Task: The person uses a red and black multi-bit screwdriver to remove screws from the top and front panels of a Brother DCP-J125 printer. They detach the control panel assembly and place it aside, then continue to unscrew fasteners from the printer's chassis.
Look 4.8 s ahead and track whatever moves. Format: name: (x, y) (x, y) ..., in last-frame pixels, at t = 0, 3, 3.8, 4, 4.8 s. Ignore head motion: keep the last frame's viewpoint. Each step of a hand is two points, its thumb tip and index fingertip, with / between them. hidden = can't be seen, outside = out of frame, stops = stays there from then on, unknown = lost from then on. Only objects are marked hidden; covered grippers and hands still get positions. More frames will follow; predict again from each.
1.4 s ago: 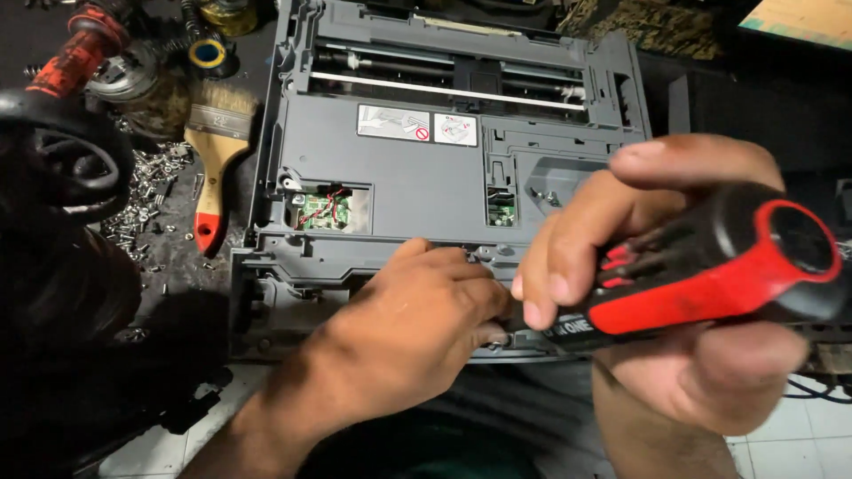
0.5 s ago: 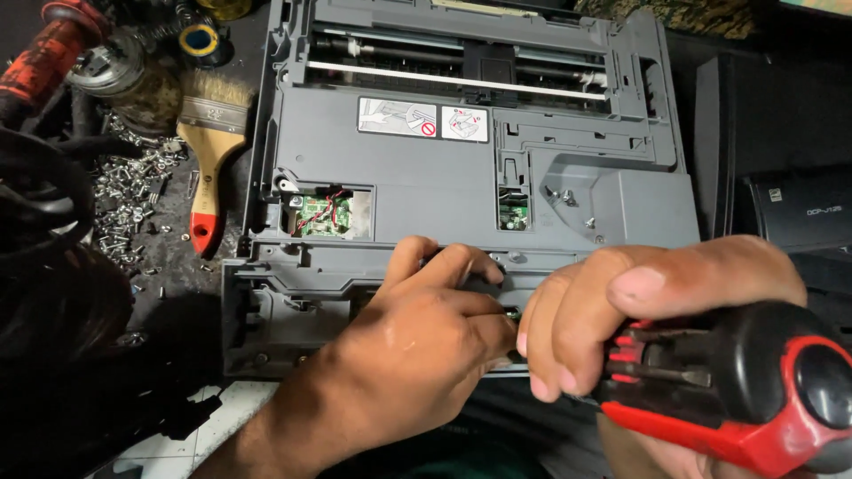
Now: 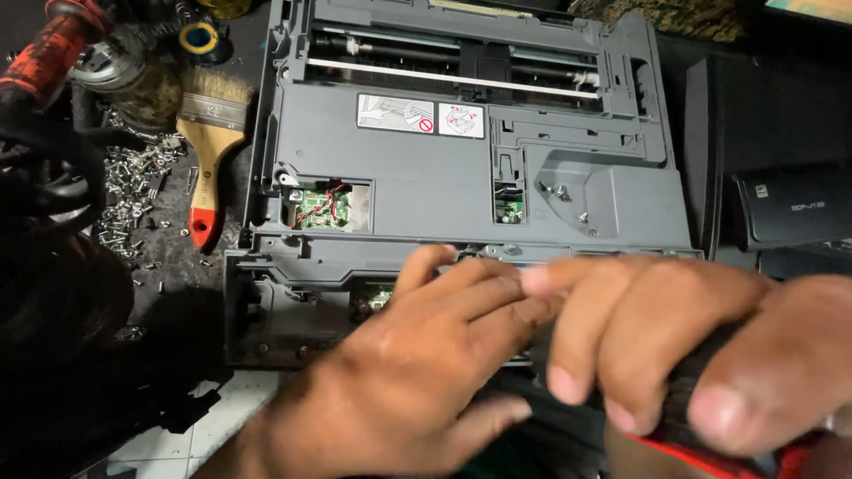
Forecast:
red and black multi-bit screwdriver: (692, 406) hidden (774, 414) outside (779, 400)
left hand: (516, 403)/(536, 321) (546, 391)/(557, 342) (524, 369)/(507, 324) (523, 364)/(533, 347) (537, 362)/(541, 349)

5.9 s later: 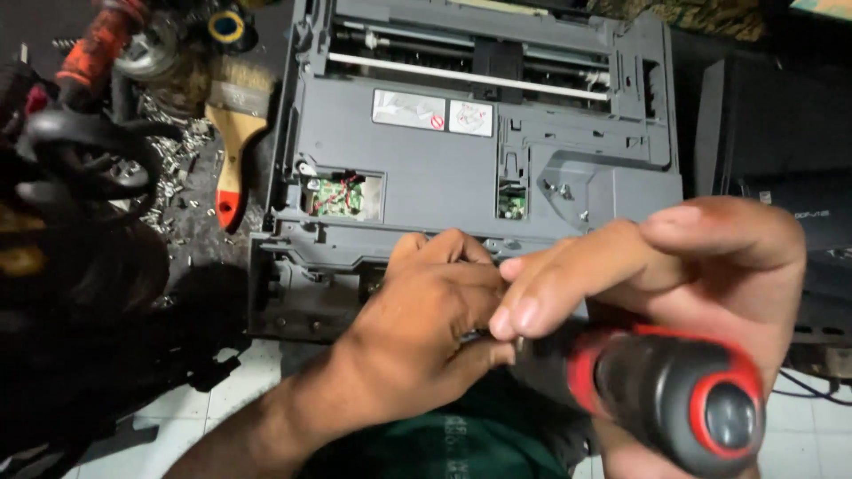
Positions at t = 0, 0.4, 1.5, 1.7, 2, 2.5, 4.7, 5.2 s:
red and black multi-bit screwdriver: (639, 386) (652, 350) (672, 368) (665, 408) (678, 356) (736, 431) hidden (795, 355)
gray printer chassis: (473, 170) (473, 170) (473, 170) (473, 170) (473, 170) (473, 170) (473, 170) (511, 167)
left hand: (517, 353)/(502, 345) (526, 340)/(508, 329) (486, 361)/(474, 336) (484, 362)/(474, 332) (488, 357)/(472, 338) (480, 332)/(471, 344) (309, 335)/(286, 304) (317, 327)/(254, 246)
right hand: outside/(667, 228) (641, 409)/(663, 246) outside/(743, 317) (703, 410)/(634, 367) (818, 362)/(623, 251) unknown

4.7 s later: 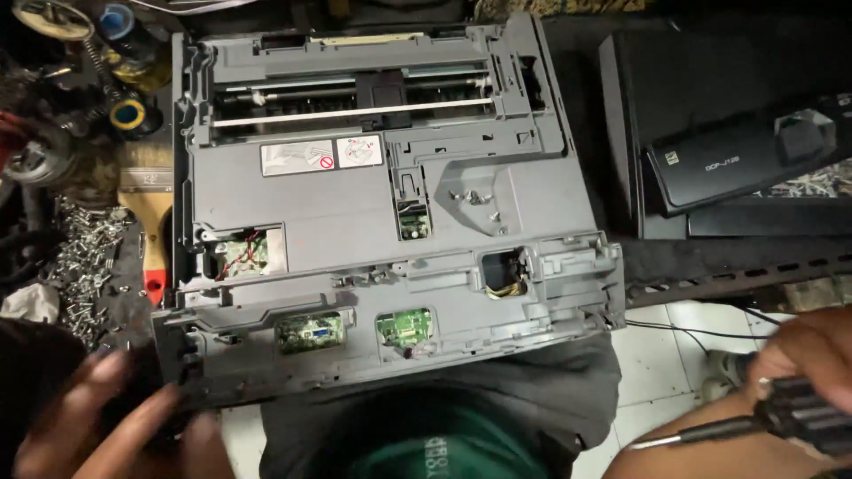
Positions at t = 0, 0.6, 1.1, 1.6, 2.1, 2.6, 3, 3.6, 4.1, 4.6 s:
red and black multi-bit screwdriver: hidden (649, 335) (554, 379) outside outside outside outside (73, 458) outside outside
gray printer chassis: (379, 202) (381, 210) (368, 216) stops
left hand: (221, 408)/(185, 384) (233, 397)/(150, 333) (198, 442)/(221, 390) (220, 425)/(235, 378) (229, 417)/(226, 397) (228, 409)/(211, 395) (205, 414)/(210, 412) outside/(168, 383) (204, 409)/(196, 345) (203, 432)/(217, 373)

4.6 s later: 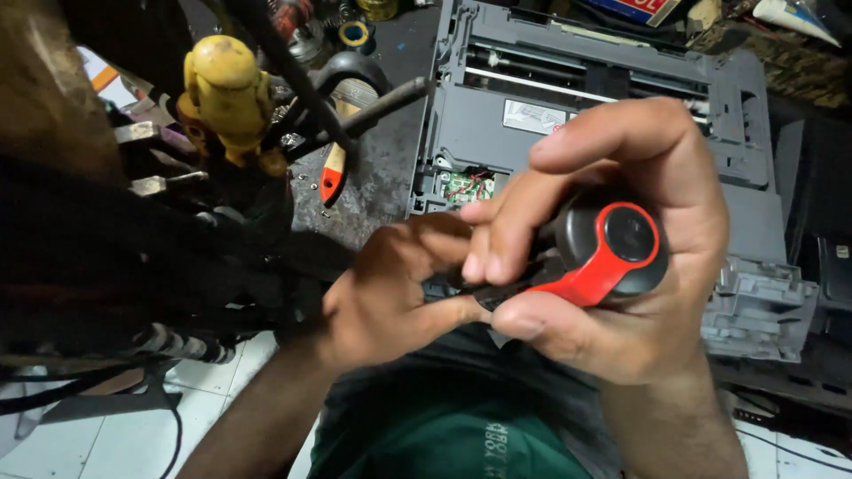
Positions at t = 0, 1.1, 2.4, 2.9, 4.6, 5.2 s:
red and black multi-bit screwdriver: (579, 259) (574, 281) (552, 257) (587, 296) outside (540, 271)
left hand: (496, 310)/(504, 266) (495, 323)/(496, 270) (489, 305)/(472, 269) (510, 304)/(461, 294) (712, 261)/(727, 242) (448, 305)/(438, 286)
right hand: (506, 313)/(560, 156) (476, 312)/(547, 148) (450, 349)/(525, 167) (476, 340)/(573, 175) outside (516, 335)/(545, 180)

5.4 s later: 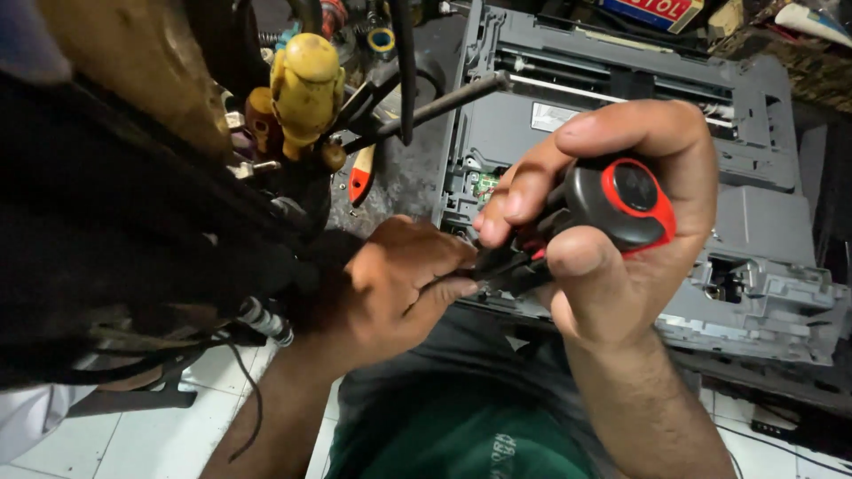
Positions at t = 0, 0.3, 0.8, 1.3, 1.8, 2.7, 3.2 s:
red and black multi-bit screwdriver: (586, 220) (565, 237) (529, 231) (469, 316) (515, 267) (531, 271) (606, 255)
left hand: (482, 288)/(480, 270) (477, 287)/(465, 275) (463, 282)/(458, 274) (473, 337)/(454, 311) (478, 290)/(461, 247) (528, 332)/(484, 184) (503, 286)/(486, 273)
right hand: (566, 246)/(583, 151) (557, 277)/(522, 175) (462, 257)/(496, 182) (440, 352)/(402, 288) (441, 308)/(490, 257) (479, 206)/(527, 102) (494, 306)/(567, 135)

